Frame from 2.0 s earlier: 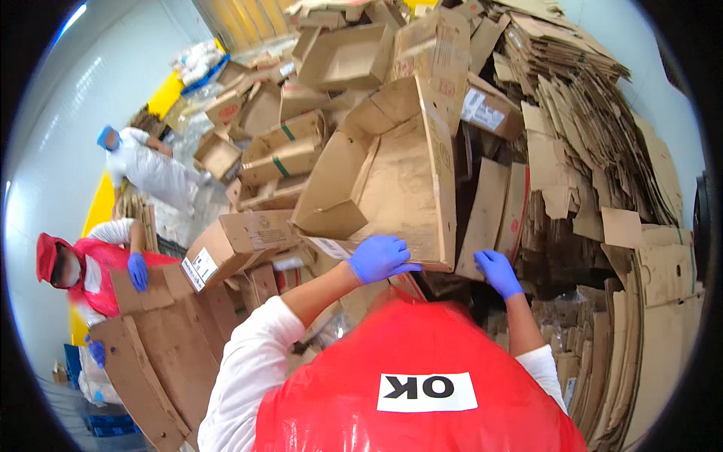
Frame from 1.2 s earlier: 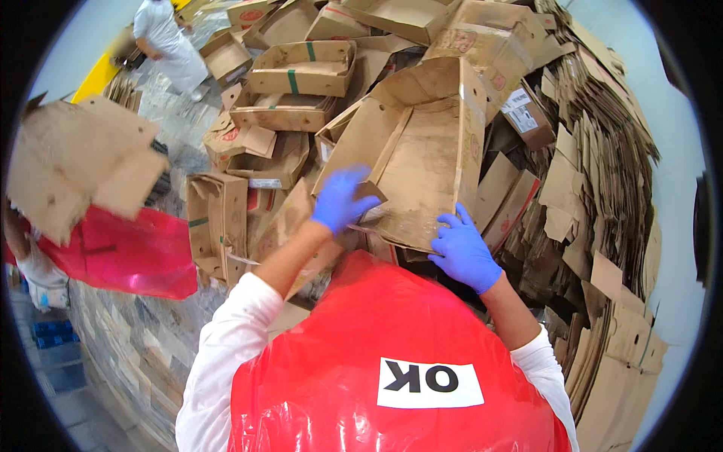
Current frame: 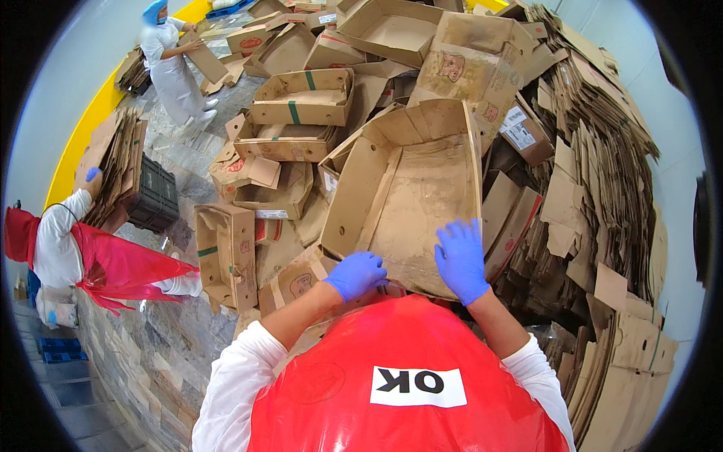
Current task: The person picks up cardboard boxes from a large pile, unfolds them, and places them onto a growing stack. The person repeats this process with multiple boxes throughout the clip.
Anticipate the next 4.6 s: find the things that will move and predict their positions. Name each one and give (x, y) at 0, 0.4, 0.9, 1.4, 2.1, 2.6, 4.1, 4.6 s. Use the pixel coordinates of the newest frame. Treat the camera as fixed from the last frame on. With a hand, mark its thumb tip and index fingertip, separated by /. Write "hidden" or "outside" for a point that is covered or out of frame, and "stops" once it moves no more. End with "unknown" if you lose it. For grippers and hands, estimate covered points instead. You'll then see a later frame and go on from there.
brown cardboard box with white labels and pig print: (409, 198) (413, 212) (425, 205) (422, 159) (438, 136) (437, 164) (409, 160) (401, 165)
left hand: (382, 282)/(377, 277) (359, 278)/(360, 272) (372, 238)/(360, 216) (316, 161)/(299, 153) (338, 136)/(331, 87) (415, 265)/(426, 240) (378, 254)/(379, 251) (389, 254)/(377, 243)
right hand: (438, 249)/(448, 234) (481, 252)/(484, 250) (494, 248)/(495, 240) (547, 220)/(552, 206) (523, 200)/(524, 194) (473, 217)/(479, 216) (395, 253)/(393, 253) (426, 271)/(422, 260)

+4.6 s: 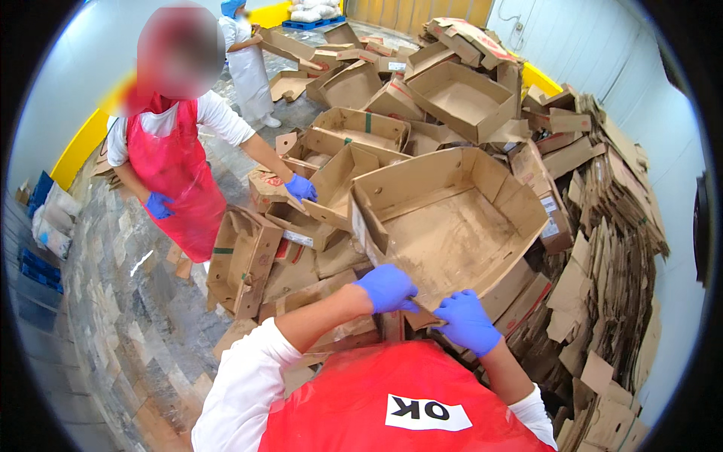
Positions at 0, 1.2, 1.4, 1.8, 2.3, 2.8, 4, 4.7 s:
brown cardboard box with white labels and pig print: (446, 232) (428, 262) (431, 262) (429, 246) (424, 254) (409, 253) (428, 254) (430, 265)
left hand: (416, 306)/(407, 294) (374, 285)/(367, 276) (370, 218)/(365, 230) (267, 168)/(278, 159) (368, 251)/(354, 256) (371, 311)/(373, 313) (392, 289)/(390, 280) (387, 298)/(386, 288)
right hand: (443, 328)/(441, 319) (465, 346)/(463, 340) (468, 350)/(464, 342) (466, 363)/(466, 351) (439, 347)/(441, 339) (410, 340)/(416, 338) (498, 387)/(486, 379) (530, 346)/(542, 340)

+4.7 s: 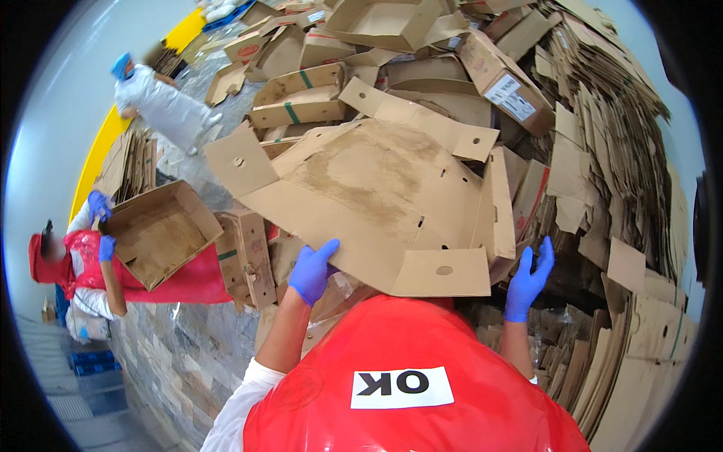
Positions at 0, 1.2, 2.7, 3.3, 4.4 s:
brown cardboard box with white labels and pig print: (373, 192) (392, 178) (376, 179) (410, 183) (406, 183)
left hand: (336, 243)/(338, 232) (361, 194)/(375, 205) (352, 218)/(360, 222) (343, 213)/(352, 215) (386, 244)/(396, 248)
right hand: (525, 249)/(542, 238) (485, 234)/(496, 219) (452, 202)/(461, 176) (501, 277)/(510, 276) (532, 255)/(529, 258)

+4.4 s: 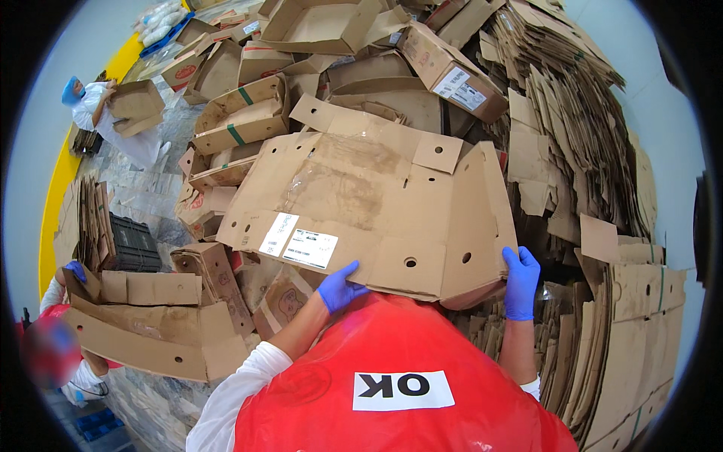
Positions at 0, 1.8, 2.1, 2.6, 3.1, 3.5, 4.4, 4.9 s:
brown cardboard box with white labels and pig print: (367, 198) (359, 191) (355, 197) (370, 205) (361, 205) (350, 196) (363, 194) (354, 196)
left hand: (356, 262)/(366, 262) (351, 252)/(356, 246) (343, 256)/(349, 250) (345, 257)/(349, 251) (348, 270)/(352, 267) (359, 268)/(367, 265) (359, 244)/(374, 244) (378, 260)/(388, 262)
right hand: (506, 251)/(504, 254) (400, 264)/(412, 254) (432, 253)/(439, 246) (494, 286)/(490, 289) (463, 287)/(461, 283) (392, 271)/(403, 275) (478, 257)/(461, 252) (413, 264)/(407, 256)

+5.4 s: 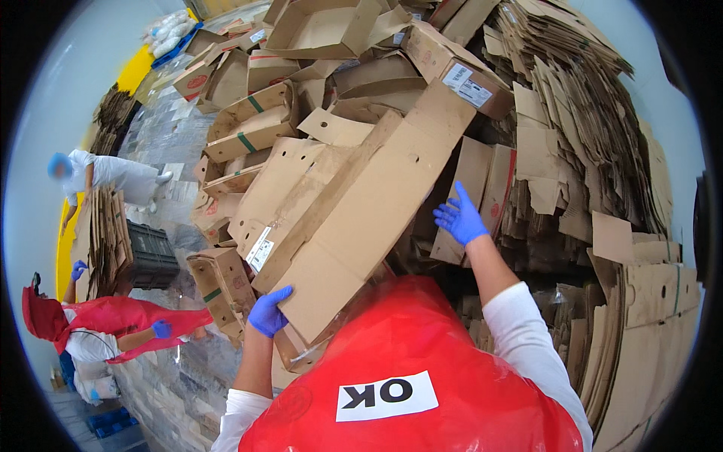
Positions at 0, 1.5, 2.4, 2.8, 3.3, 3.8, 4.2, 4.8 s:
brown cardboard box with white labels and pig print: (345, 203) (335, 231) (331, 206) (328, 217) (333, 216) (359, 198) (367, 209) (331, 214)
left hand: (290, 288)/(299, 278) (282, 316)/(290, 311) (326, 285)/(339, 274) (415, 247)/(428, 251) (279, 269)/(291, 263) (320, 274)/(320, 256) (300, 263)/(294, 245) (240, 238)/(233, 231)
right hand: (456, 184)/(447, 200) (442, 205)/(435, 213) (393, 193)/(388, 186) (450, 248)/(441, 238) (488, 231)/(483, 229) (479, 240)/(477, 237) (479, 264)/(479, 260) (480, 267)/(480, 266)

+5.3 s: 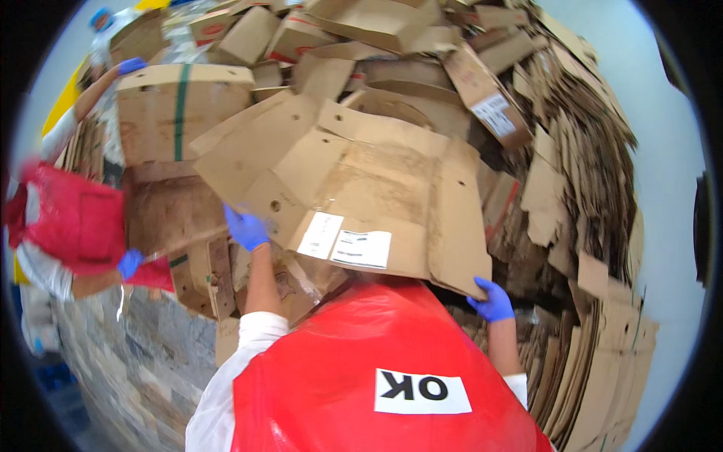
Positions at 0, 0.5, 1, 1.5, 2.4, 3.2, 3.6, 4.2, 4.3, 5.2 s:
brown cardboard box with white labels and pig print: (361, 192) (372, 196) (362, 194) (399, 204) (404, 210) (397, 200) (352, 180) (356, 119) (413, 114) (652, 397)
left hand: (240, 203)/(227, 197) (236, 185)/(234, 186) (255, 191)/(250, 186) (342, 262)/(359, 240) (372, 273)/(372, 247) (337, 229)/(305, 223) (300, 220)/(272, 221) (274, 196)/(253, 197) (294, 171)/(272, 168) (658, 329)/(659, 299)
right hand: (479, 279)/(475, 276) (474, 281)/(471, 277) (474, 282)/(471, 279) (467, 284)/(464, 279) (462, 288)/(461, 283) (457, 276)/(461, 264) (445, 250)/(447, 236) (451, 242)/(462, 220) (477, 256)/(492, 235) outside

